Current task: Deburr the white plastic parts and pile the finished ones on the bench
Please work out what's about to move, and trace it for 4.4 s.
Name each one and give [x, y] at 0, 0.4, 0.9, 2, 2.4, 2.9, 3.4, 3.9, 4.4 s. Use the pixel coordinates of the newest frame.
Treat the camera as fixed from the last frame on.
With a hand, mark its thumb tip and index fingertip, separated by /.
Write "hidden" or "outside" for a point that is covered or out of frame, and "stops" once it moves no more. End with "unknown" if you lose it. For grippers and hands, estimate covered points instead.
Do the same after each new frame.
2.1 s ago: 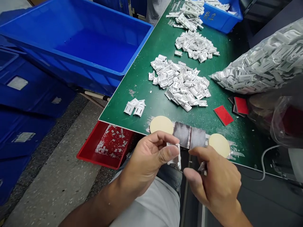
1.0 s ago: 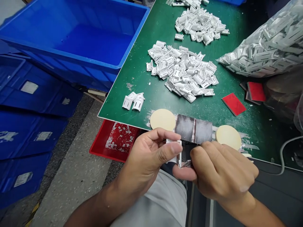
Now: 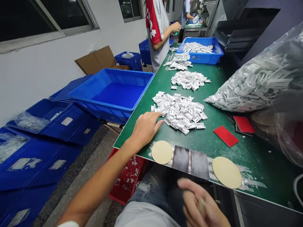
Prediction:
small metal deburring knife: [202, 207] [190, 202] [187, 190] [163, 188] [175, 181] [170, 188] [171, 185] [170, 191] [174, 188]
white slotted plastic part: hidden hidden [169, 157] [145, 179] [154, 170] [159, 178] [161, 179] [161, 178] [163, 182]
left hand: [163, 122]/[163, 116] [173, 111]/[170, 109] [166, 150]/[168, 147] [126, 173]/[130, 164] [154, 163]/[157, 158] [164, 172]/[166, 168] [166, 171]/[168, 169] [165, 172]/[167, 169] [167, 176]/[170, 172]
right hand: [193, 203]/[177, 191] [185, 202]/[176, 196] [170, 181]/[170, 168] [145, 181]/[146, 186] [173, 188]/[167, 166] [159, 193]/[174, 185] [161, 195]/[181, 195] [160, 194]/[180, 198] [158, 203]/[177, 194]

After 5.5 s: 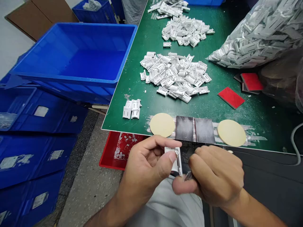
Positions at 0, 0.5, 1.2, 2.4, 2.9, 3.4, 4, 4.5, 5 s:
small metal deburring knife: [188, 176] [200, 170] [188, 165] [203, 173] [197, 166] [202, 159] [148, 171] [145, 172] [143, 173]
white slotted plastic part: [173, 160] [174, 160] [180, 166] [132, 110] [139, 109] [145, 109] stops
white slotted plastic part: hidden hidden hidden hidden hidden [183, 143] [137, 162] [133, 166] [135, 165]
left hand: [178, 150]/[179, 145] [175, 148]/[179, 149] [182, 151]/[186, 157] [137, 106]/[139, 108] [155, 97]/[159, 89] [171, 155]/[188, 151] [131, 160]/[134, 158] [125, 153]/[130, 154] [128, 166]/[133, 162]
right hand: [172, 187]/[195, 178] [185, 169]/[179, 166] [178, 183]/[190, 164] [212, 190]/[196, 183] [196, 161]/[187, 160] [184, 154]/[177, 154] [138, 168]/[140, 176] [136, 166]/[137, 178] [141, 172]/[138, 176]

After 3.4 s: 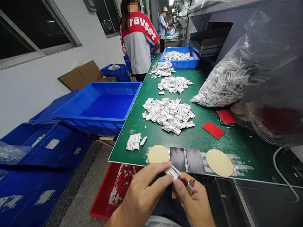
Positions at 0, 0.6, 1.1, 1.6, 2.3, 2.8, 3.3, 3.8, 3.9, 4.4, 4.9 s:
small metal deburring knife: [190, 187] [146, 206] [143, 210] [141, 211] [137, 207] [155, 194] [161, 203] [161, 198] [161, 199] [162, 202] [163, 205]
white slotted plastic part: [173, 172] [135, 194] [131, 201] [133, 201] [130, 197] [134, 190] [148, 193] [149, 193] [150, 193] [150, 192] [151, 191]
left hand: [163, 183]/[176, 178] [130, 191]/[134, 190] [126, 186]/[130, 188] [127, 201]/[132, 197] [108, 196]/[109, 185] [137, 180]/[141, 174] [154, 189]/[153, 185] [156, 187]/[154, 186] [156, 189]/[154, 187] [158, 187]/[155, 186] [159, 187]/[156, 186]
right hand: [174, 181]/[170, 184] [136, 202]/[138, 213] [134, 202]/[135, 218] [139, 210]/[136, 215] [135, 204]/[132, 212] [154, 198]/[148, 181] [149, 215]/[170, 208] [151, 215]/[173, 206] [152, 215]/[173, 206] [153, 214]/[174, 209] [154, 213]/[175, 210]

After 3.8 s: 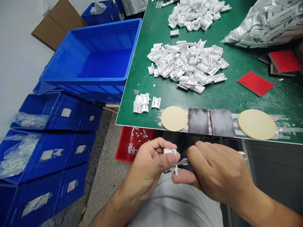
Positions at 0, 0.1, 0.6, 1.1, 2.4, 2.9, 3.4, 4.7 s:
small metal deburring knife: [183, 162] [183, 163] [185, 166] [185, 168] [185, 166] [186, 168] [199, 182] [217, 165]
white slotted plastic part: [171, 160] [171, 160] [172, 159] [173, 158] [177, 169] [177, 167] [167, 145] [147, 106]
left hand: [179, 153]/[173, 149] [179, 155]/[172, 150] [182, 153]/[174, 150] [183, 153]/[176, 150] [178, 150]/[183, 163] [178, 147]/[183, 160] [165, 135]/[170, 139] [195, 89]/[197, 89]
right hand: [174, 180]/[197, 169] [175, 180]/[196, 169] [176, 179]/[198, 171] [177, 177]/[200, 172] [176, 183]/[192, 168] [177, 182]/[195, 171] [191, 189]/[199, 185] [208, 154]/[196, 155]

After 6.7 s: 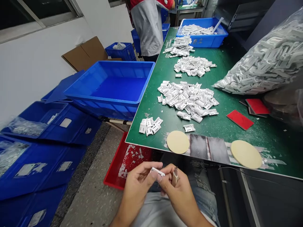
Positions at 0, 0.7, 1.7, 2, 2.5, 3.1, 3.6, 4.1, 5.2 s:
small metal deburring knife: [175, 177] [190, 192] [189, 188] [189, 190] [199, 191] [197, 192] [195, 187] [194, 191] hidden
white slotted plastic part: [158, 172] [176, 183] [177, 181] [178, 179] [183, 182] [188, 187] [187, 185] [187, 182] [160, 131]
left hand: [157, 169]/[158, 163] [180, 177]/[180, 171] [182, 176]/[180, 171] [180, 172]/[179, 168] [184, 173]/[188, 171] [188, 168]/[188, 176] [186, 166]/[187, 174] [185, 165]/[185, 174] [193, 129]/[198, 126]
right hand: [159, 173]/[159, 177] [183, 208]/[193, 189] [180, 198]/[201, 196] [181, 197]/[202, 198] [185, 188]/[189, 205] [188, 207]/[201, 194] [189, 202]/[203, 193] [187, 200]/[202, 195] unknown

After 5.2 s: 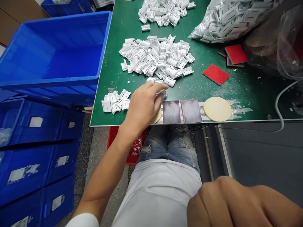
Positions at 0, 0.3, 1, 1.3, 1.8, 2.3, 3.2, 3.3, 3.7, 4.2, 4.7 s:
small metal deburring knife: hidden hidden [139, 167] [155, 158] [163, 153] [163, 158] [162, 158] [162, 159] [171, 156] [166, 161] [161, 156]
white slotted plastic part: [162, 93] [150, 122] [132, 154] [140, 152] [142, 149] [148, 156] [150, 154] [150, 154] [152, 149] [149, 156] [150, 156]
left hand: [163, 95]/[169, 90] [150, 117]/[147, 113] [120, 150]/[126, 147] [112, 146]/[107, 140] [141, 143]/[143, 138] [151, 149]/[153, 145] [152, 146]/[153, 143] [152, 146]/[153, 143] [151, 147]/[154, 140] [148, 145]/[154, 151] [150, 143]/[155, 151]

